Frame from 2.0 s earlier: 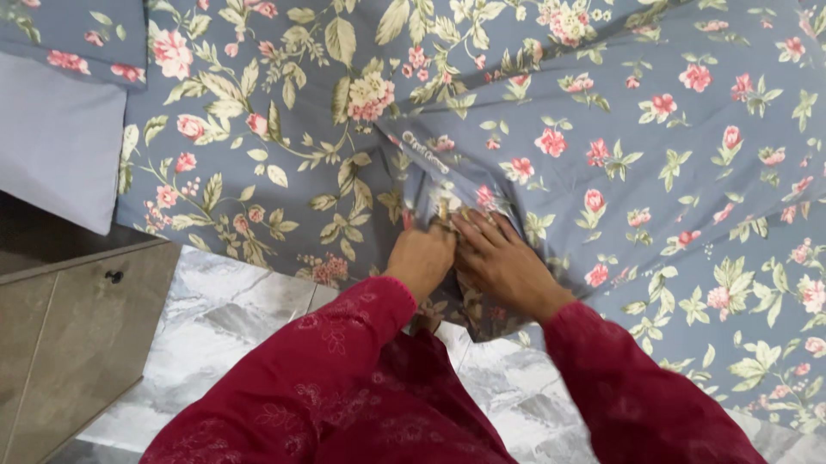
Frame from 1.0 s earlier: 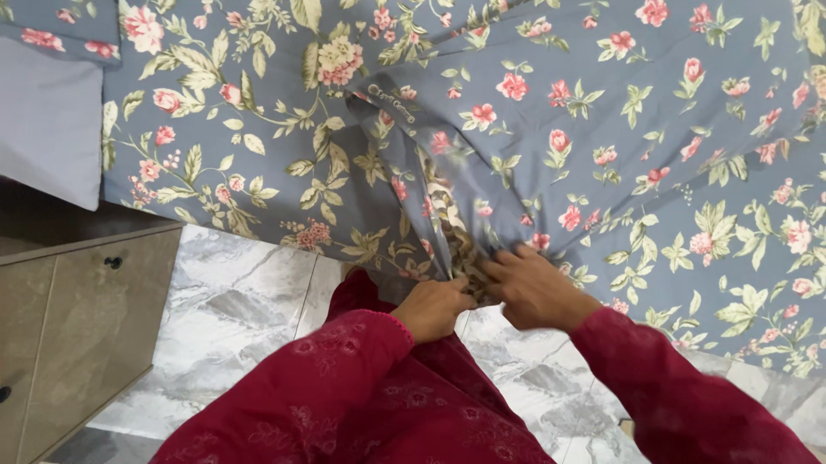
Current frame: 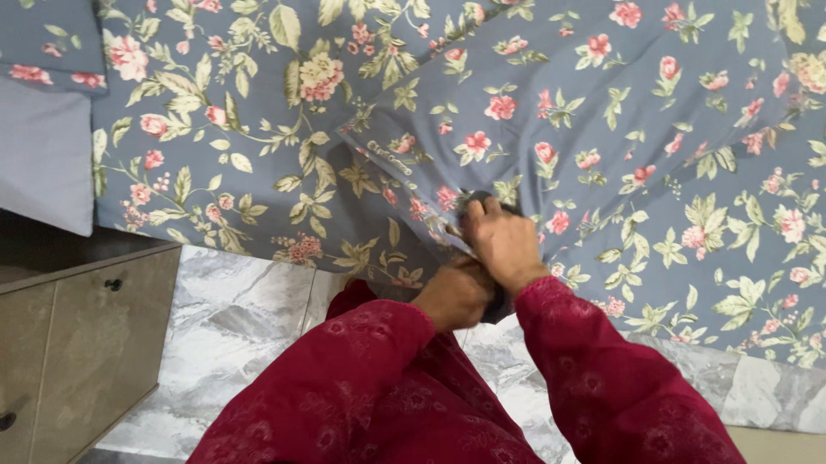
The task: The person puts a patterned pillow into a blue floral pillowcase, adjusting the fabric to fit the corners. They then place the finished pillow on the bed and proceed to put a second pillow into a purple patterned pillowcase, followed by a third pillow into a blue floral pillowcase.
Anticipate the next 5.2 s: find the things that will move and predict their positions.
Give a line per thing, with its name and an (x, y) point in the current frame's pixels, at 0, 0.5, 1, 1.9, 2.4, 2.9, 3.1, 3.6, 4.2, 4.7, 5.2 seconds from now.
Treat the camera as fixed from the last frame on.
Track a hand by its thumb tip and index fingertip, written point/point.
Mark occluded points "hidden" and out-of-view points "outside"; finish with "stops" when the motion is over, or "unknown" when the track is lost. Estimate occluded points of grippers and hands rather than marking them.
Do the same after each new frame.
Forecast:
blue floral pillow: (568, 103) (579, 96) (563, 102) (530, 138) (526, 127) (559, 111) (551, 63) stops
grey striped pillow: (41, 155) (41, 155) (41, 155) (41, 155) (41, 155) (41, 155) (41, 155) (41, 155) outside (12, 10) outside
folded blue floral pillowcase: (49, 41) (49, 41) (49, 41) (49, 41) (49, 41) (49, 41) (49, 41) (49, 41) (49, 41) outside outside
left hand: (477, 298)/(484, 295) (427, 193)/(402, 184) (440, 197)/(435, 178) (341, 115)/(347, 137) (349, 175)/(348, 177) (301, 180)/(282, 177) (214, 154)/(190, 152) outside outside outside outside
right hand: (470, 220)/(477, 213) (483, 177)/(487, 190) (446, 213)/(443, 206) (545, 143)/(573, 108) (429, 239)/(439, 197) (449, 173)/(484, 126) (328, 148)/(331, 88) (74, 38)/(116, 21) outside outside outside

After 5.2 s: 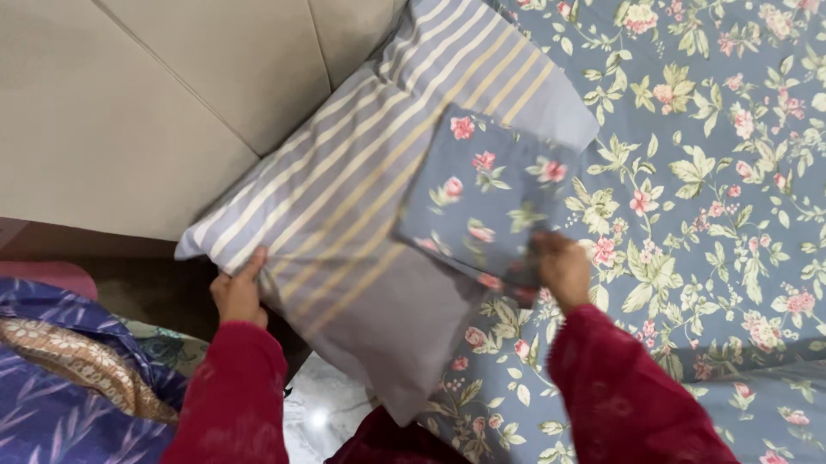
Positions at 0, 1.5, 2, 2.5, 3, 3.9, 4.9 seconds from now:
blue floral pillow: (761, 419) (722, 462) outside (598, 364) (635, 361) (390, 160) (409, 179)
grey striped pillow: (381, 206) (395, 197) stops
folded blue floral pillowcase: (488, 200) (583, 241) stops
left hand: (265, 256)/(253, 250) outside outside (457, 385)/(464, 374) (517, 339)/(510, 326) (317, 258)/(248, 221) outside
right hand: (547, 242)/(546, 242) outside outside (701, 415)/(726, 410) (766, 409)/(754, 396) (486, 236)/(529, 193) outside

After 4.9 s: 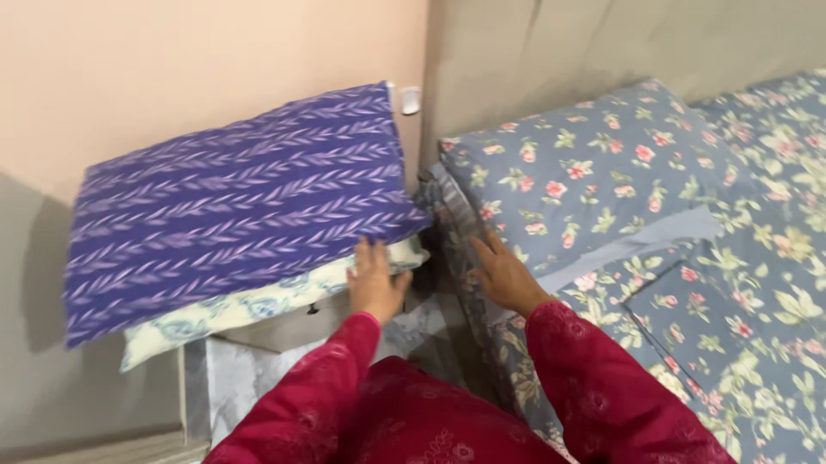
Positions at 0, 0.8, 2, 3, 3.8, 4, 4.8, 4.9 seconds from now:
purple leaf-print pillowcase: (239, 206) (240, 253) outside outside outside outside outside outside
tan patterned pillow: hidden (426, 195) hidden outside outside outside outside outside
left hand: (405, 273)/(375, 242) (253, 310)/(255, 310) outside outside outside outside outside outside
right hand: (477, 272)/(476, 237) (395, 261)/(407, 248) unknown

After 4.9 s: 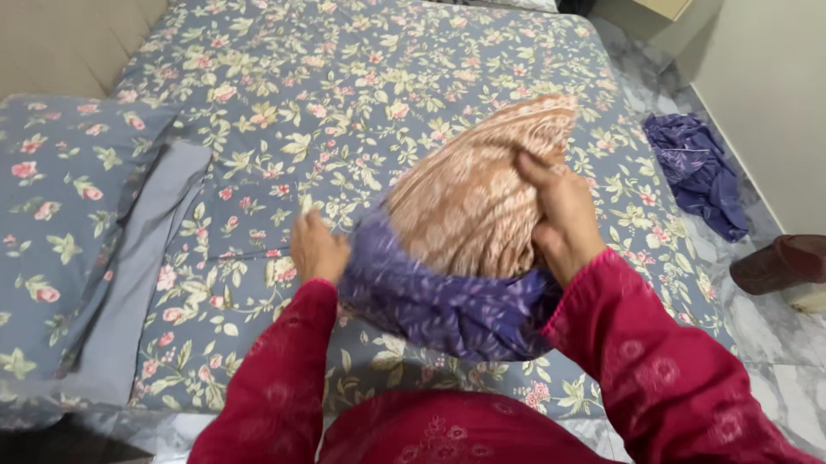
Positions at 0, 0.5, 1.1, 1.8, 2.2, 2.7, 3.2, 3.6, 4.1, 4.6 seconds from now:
purple leaf-print pillowcase: (439, 303) (417, 251) (460, 270) (400, 288) (398, 282) (445, 271) (466, 266) (417, 274) (430, 278) (444, 271)
tan patterned pillow: (475, 200) (478, 179) (468, 175) (490, 227) (511, 239) (606, 241) (666, 249) (604, 273) (568, 251) (576, 239)
left hand: (345, 231)/(324, 219) (508, 315)/(481, 295) (387, 295)/(383, 301) (394, 275)/(390, 270) (398, 313)/(378, 275) (291, 326)/(303, 327) (271, 320)/(235, 314) (245, 279)/(221, 275) (380, 335)/(381, 348) (347, 321)/(357, 322)
right hand: (523, 157)/(513, 142) (518, 105)/(513, 100) (541, 88)/(530, 85) (489, 260)/(473, 217) (447, 256)/(439, 248) (523, 212)/(543, 221) (636, 181)/(642, 195) (636, 207)/(657, 201) (518, 331)/(541, 290) (587, 264)/(582, 253)

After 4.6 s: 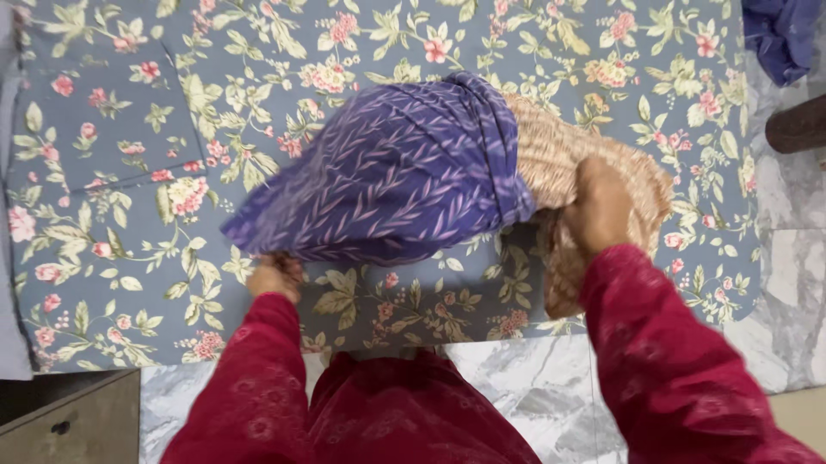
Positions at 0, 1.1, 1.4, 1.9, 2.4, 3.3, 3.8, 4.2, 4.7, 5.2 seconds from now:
purple leaf-print pillowcase: (394, 174) (349, 200) (314, 203) (304, 218) (275, 213) (253, 247) (447, 239) (449, 216) (616, 254) outside
tan patterned pillow: (581, 187) (554, 190) (535, 185) (526, 184) (484, 217) (508, 182) stops
left hand: (268, 248)/(283, 248) (296, 233)/(282, 185) (434, 159)/(386, 123) (385, 162)/(392, 147) (298, 160)/(288, 124) (90, 209)/(130, 176) (365, 293)/(392, 286) (444, 233)/(478, 243) (624, 249)/(615, 251) (672, 213)/(654, 164)
right hand: (586, 198)/(583, 185) (471, 231)/(478, 189) (419, 215)/(405, 182) (433, 191)/(425, 118) (450, 221)/(433, 198) (247, 357)/(241, 257) (568, 232)/(561, 215) (447, 361)/(471, 300) (719, 237)/(742, 208) (686, 178)/(699, 126)

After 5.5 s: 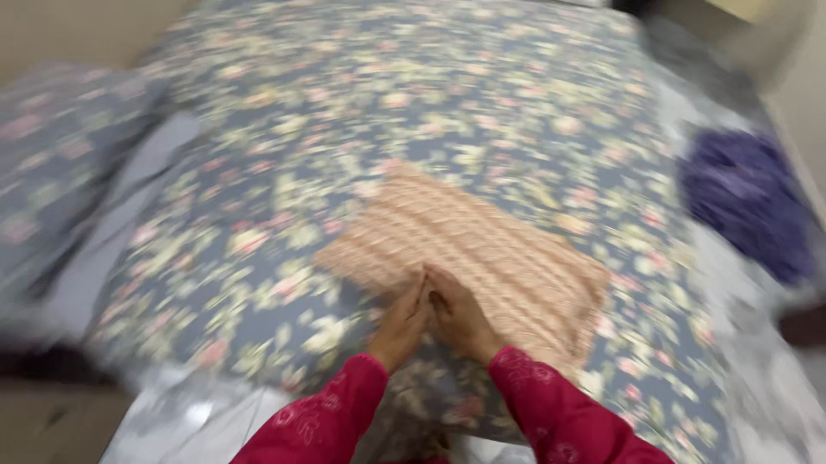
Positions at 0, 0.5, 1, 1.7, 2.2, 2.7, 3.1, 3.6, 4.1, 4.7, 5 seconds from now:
cream pillow with blue paisley print: hidden outside outside outside outside outside outside outside (75, 358) (408, 281) (417, 298)
left hand: (426, 306)/(423, 273) (38, 446)/(23, 407) outside outside outside outside outside outside outside (283, 325)/(291, 337) (302, 328)/(305, 336)
right hand: (434, 293)/(425, 267) (29, 423)/(6, 408) outside outside outside outside outside outside (207, 178)/(210, 175) (591, 278)/(599, 275) (506, 322)/(516, 309)

